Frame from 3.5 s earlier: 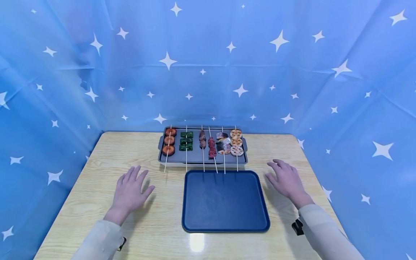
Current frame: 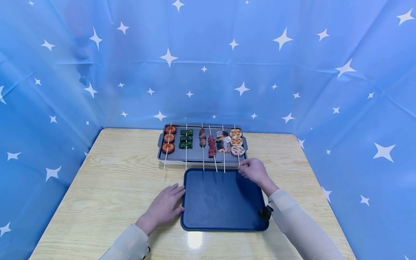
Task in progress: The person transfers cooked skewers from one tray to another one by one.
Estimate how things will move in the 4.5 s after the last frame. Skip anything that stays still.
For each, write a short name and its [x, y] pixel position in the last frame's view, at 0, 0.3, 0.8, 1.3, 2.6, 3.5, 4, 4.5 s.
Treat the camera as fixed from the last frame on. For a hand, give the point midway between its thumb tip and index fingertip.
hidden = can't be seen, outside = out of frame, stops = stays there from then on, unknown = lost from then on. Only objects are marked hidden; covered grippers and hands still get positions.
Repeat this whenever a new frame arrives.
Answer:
lotus root skewer: [237, 142] [237, 141] [243, 138] [252, 146] [253, 184] [254, 188] stops
right hand: [245, 167] [246, 167] [252, 168] [262, 178] [268, 222] [269, 224] [269, 223] [266, 207]

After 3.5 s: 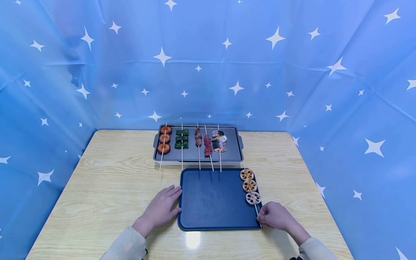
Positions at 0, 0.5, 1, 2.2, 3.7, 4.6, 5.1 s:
right hand: [265, 222] [266, 220] [262, 205] [229, 172] [225, 169] [228, 169] [230, 170]

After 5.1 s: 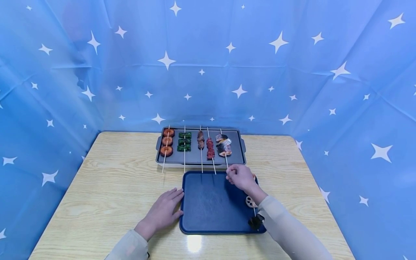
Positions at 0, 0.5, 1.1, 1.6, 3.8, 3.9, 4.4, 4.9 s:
fish chunk skewer: [224, 145] [224, 143] [233, 141] [237, 141] [245, 179] [245, 180] [246, 188] [247, 188]
right hand: [233, 173] [235, 171] [240, 170] [246, 173] [272, 216] [273, 217] [277, 223] [275, 224]

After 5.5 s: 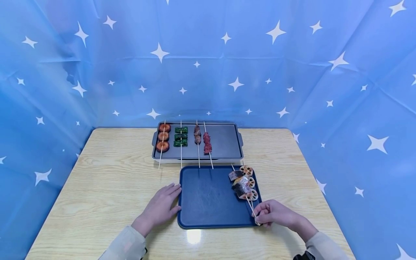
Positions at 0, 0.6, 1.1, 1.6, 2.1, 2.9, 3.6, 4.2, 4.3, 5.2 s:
right hand: [261, 219] [249, 222] [246, 222] [246, 220] [240, 193] [218, 164] [215, 166] [213, 162] [213, 161] [216, 159]

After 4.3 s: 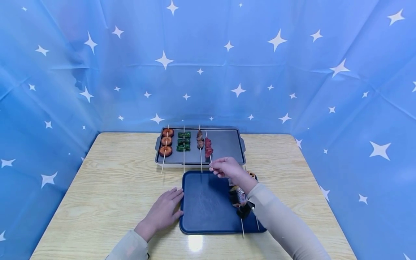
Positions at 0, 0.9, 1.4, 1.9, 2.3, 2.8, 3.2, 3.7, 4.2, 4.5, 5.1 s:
red meat skewer: [208, 147] [211, 140] [221, 148] [223, 158] [224, 169] [225, 187] [226, 193] [229, 200] stops
right hand: [215, 166] [218, 164] [225, 174] [231, 187] [236, 201] [237, 219] [239, 226] [242, 233] [237, 228] stops

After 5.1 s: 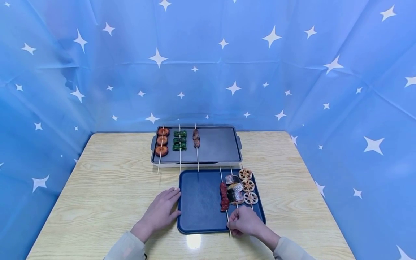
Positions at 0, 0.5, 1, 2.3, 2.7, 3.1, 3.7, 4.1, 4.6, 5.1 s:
right hand: [233, 227] [234, 227] [236, 221] [206, 172] [203, 170] [201, 170] [202, 170] [202, 168] [202, 166] [202, 164]

